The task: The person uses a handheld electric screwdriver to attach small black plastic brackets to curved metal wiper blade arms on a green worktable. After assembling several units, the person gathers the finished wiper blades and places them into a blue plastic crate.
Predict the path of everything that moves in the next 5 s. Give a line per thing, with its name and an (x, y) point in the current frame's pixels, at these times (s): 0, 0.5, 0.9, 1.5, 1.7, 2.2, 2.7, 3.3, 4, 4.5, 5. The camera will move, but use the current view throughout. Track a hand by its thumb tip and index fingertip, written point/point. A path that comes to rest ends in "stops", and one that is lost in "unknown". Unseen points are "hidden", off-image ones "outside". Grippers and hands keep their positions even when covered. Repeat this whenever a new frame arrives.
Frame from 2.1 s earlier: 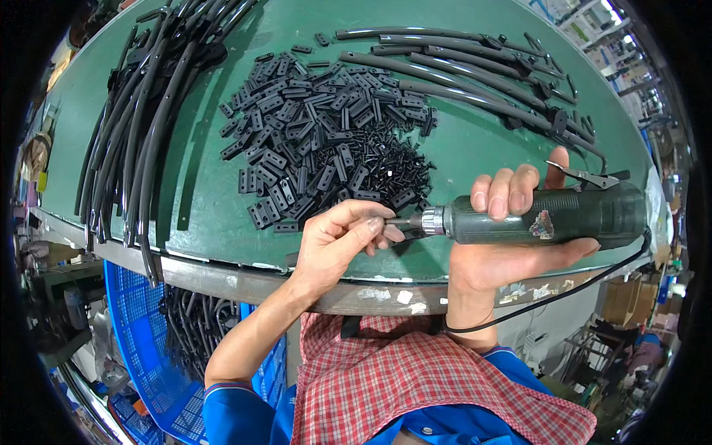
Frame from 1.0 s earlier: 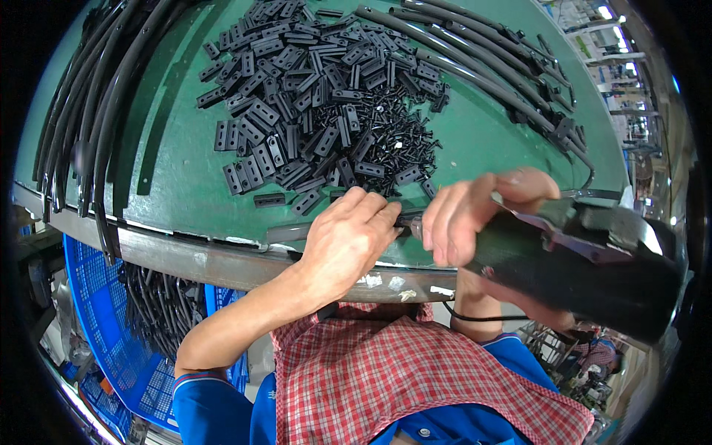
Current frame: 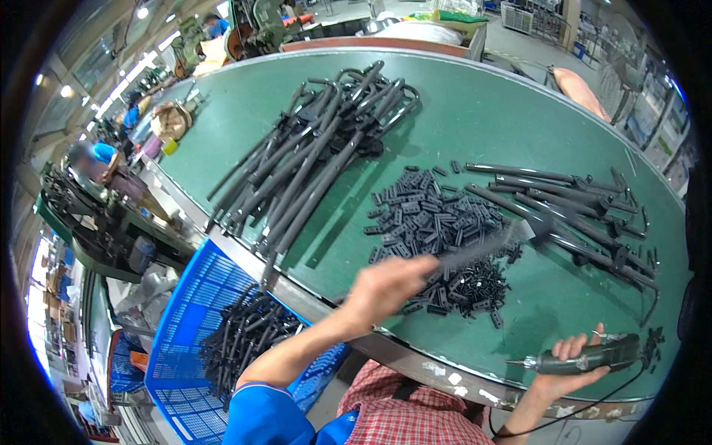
green electric screwdriver: (584, 358) (577, 361) (568, 355) (580, 361) (579, 346) (556, 344) (576, 330) (583, 302) (576, 323) (568, 336) (579, 333)
curved dark metal arm: (506, 237) (288, 123) hidden hidden hidden hidden hidden hidden hidden hidden hidden
curved dark metal arm: (551, 176) (551, 176) (561, 177) (563, 273) (546, 320) (532, 322) (532, 322) (532, 322) (532, 322) (532, 322) (524, 320)
small black plastic bracket: hidden hidden hidden hidden hidden hidden hidden hidden hidden (454, 288) (472, 322)
left hand: (412, 282)/(426, 260) (274, 148)/(271, 135) (496, 174)/(490, 164) (439, 292)/(448, 275) (441, 326)/(454, 310) (472, 289)/(476, 273) (482, 282)/(481, 275) (492, 286)/(497, 281) (474, 285)/(463, 260) (449, 293)/(453, 281) (460, 330)/(467, 315)
right hand: (607, 365)/(600, 323) (600, 360)/(587, 338) (588, 354)/(572, 337) (601, 361)/(585, 332) (602, 353)/(575, 311) (583, 343)/(550, 311) (606, 332)/(576, 292) (623, 333)/(608, 247) (611, 326)/(594, 286) (601, 335)/(583, 301) (614, 355)/(597, 280)

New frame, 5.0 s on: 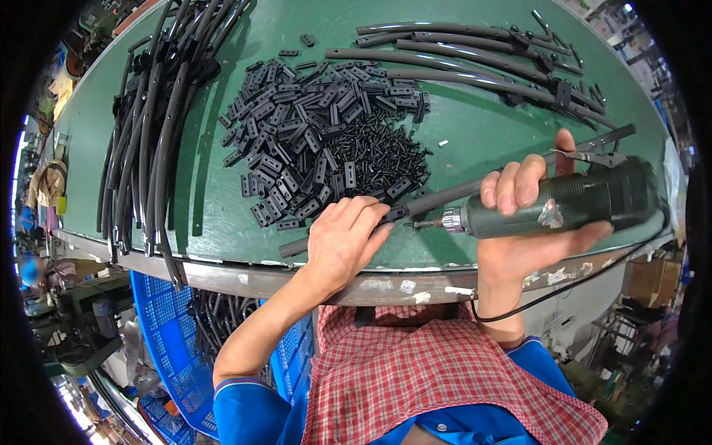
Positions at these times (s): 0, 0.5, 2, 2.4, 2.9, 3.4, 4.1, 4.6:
green electric screwdriver: (551, 206) (496, 212) (507, 185) (510, 189) (516, 197) (514, 216) (568, 205) (542, 228)
curved dark metal arm: (462, 191) (412, 218) (412, 202) (412, 202) (412, 202) (437, 197) (460, 187) (121, 114)
left hand: (384, 228)/(382, 210) (386, 232)/(383, 215) (371, 215)/(371, 196) (377, 227)/(378, 203) (384, 233)/(378, 220) (383, 234)/(379, 207) (388, 232)/(382, 210) (120, 157)/(115, 154)
right hand: (613, 237)/(555, 124) (538, 312)/(442, 112) (599, 238)/(516, 82) (600, 233)/(519, 91) (600, 248)/(506, 93) (591, 284)/(509, 97) (615, 211)/(561, 138) (570, 217)/(542, 193)

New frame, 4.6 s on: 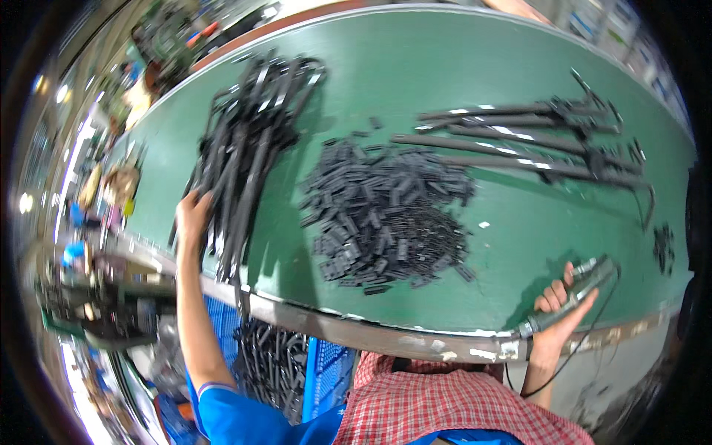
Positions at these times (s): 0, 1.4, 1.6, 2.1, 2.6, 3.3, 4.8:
green electric screwdriver: (570, 298) (554, 277) (538, 280) (536, 279) (544, 267) (545, 259) (524, 266)
curved dark metal arm: (517, 109) (501, 269) (496, 270) (456, 280) stops
left hand: (208, 197)/(202, 192) (404, 303)/(412, 283) (409, 294)/(414, 268) (418, 256)/(424, 244) (428, 288)/(434, 269) (428, 297)/(443, 278) (393, 217)/(390, 205)
right hand: (596, 287)/(572, 265) (589, 271)/(536, 235) (569, 270)/(520, 243) (573, 273)/(520, 243) (600, 292)/(546, 194) (601, 273)/(549, 195) (562, 253)/(518, 229)

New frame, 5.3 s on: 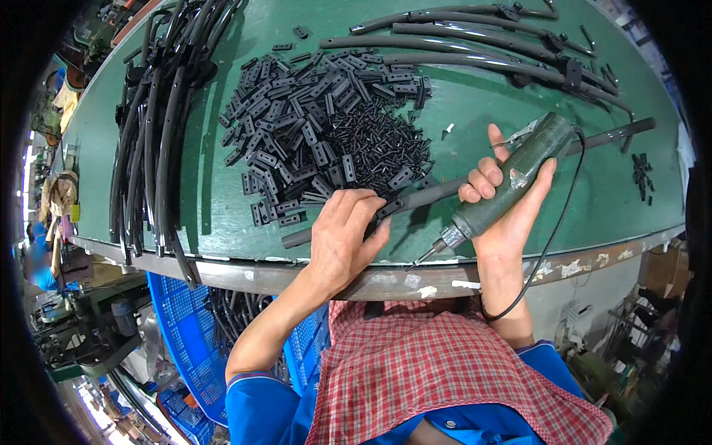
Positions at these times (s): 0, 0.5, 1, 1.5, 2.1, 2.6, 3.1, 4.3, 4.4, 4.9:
green electric screwdriver: (512, 178) (541, 218) (447, 202) (484, 122) (513, 165) (511, 171) (540, 154) (565, 222) stops
curved dark metal arm: (451, 189) (451, 187) (410, 208) (431, 193) (413, 197) (414, 200) (441, 191) (261, 65) (226, 55) (180, 62)
left hand: (382, 223)/(381, 202) (388, 224)/(386, 202) (389, 226)/(386, 206) (380, 216)/(375, 198) (381, 214)/(383, 192) (381, 212)/(385, 185) (389, 223)/(383, 188) (201, 170)/(202, 163) (180, 162)/(180, 157) (239, 49)/(236, 43)
right hand: (557, 163)/(495, 129) (611, 328)/(535, 75) (510, 265)/(366, 108) (560, 159)/(448, 49) (618, 213)/(505, 56) (606, 230)/(496, 61) (613, 173)/(524, 75) (592, 218)/(569, 188) (591, 217)/(569, 188) (584, 216)/(560, 195)

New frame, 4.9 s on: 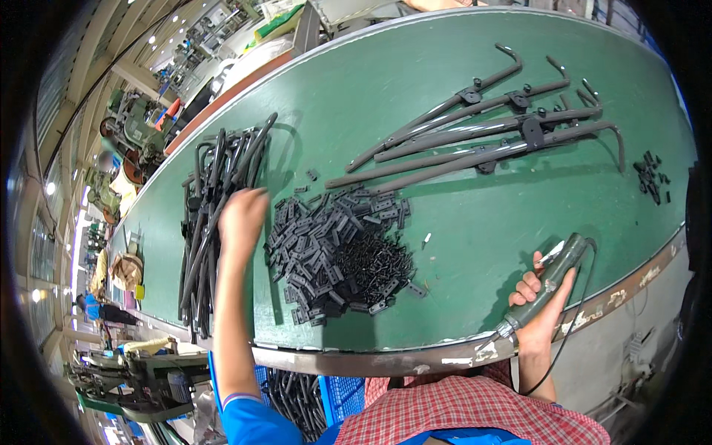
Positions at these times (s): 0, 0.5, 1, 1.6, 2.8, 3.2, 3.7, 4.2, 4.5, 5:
green electric screwdriver: (547, 284) (539, 282) (537, 278) (444, 199) (450, 282) (444, 285) (447, 282) (462, 270) (460, 270) (466, 271)
curved dark metal arm: (445, 107) (449, 101) (467, 271) (453, 274) (411, 291) stops
small black plastic bracket: hidden hidden hidden hidden hidden hidden hidden hidden (400, 203) (361, 298)
left hand: (262, 200)/(259, 194) (389, 148)/(385, 162) (355, 334)/(359, 315) (361, 331)/(364, 309) (380, 326)/(378, 311) (378, 325)/(377, 315) (381, 329)/(380, 317) (361, 281)/(367, 266) (390, 224)/(402, 214) (359, 304)/(358, 287)
right hand: (572, 267)/(541, 258) (565, 267)/(533, 259) (577, 266)/(520, 242) (428, 215)/(435, 159) (516, 288)/(433, 217) (504, 298)/(426, 220) (504, 284)/(426, 222) (497, 251)/(448, 238) stops

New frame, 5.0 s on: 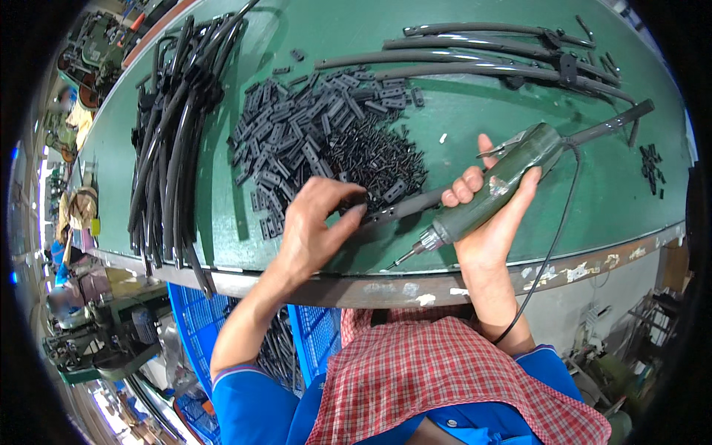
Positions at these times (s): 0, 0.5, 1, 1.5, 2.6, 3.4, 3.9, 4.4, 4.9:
green electric screwdriver: (498, 186) (539, 176) (439, 183) (416, 104) (490, 147) (386, 194) (476, 128) (490, 136) (501, 143)
curved dark metal arm: (439, 197) (447, 192) (398, 214) (463, 177) (404, 206) stops
small black plastic bracket: (355, 202) (394, 212) stops
left hand: (359, 208)/(361, 187) (388, 225)/(385, 205) (390, 229)/(387, 210) (389, 226)/(384, 208) (378, 221)/(375, 210) (367, 205)/(366, 196) (363, 213)/(366, 196) (364, 217)/(369, 200) (364, 223)/(370, 198)
right hand: (541, 172)/(480, 142) (614, 203)/(513, 89) (417, 236)/(369, 113) (443, 124)/(391, 66) (584, 173)/(441, 59) (366, 224)/(331, 136) (579, 157)/(436, 39) (582, 156)/(452, 51) (576, 142)/(489, 81)

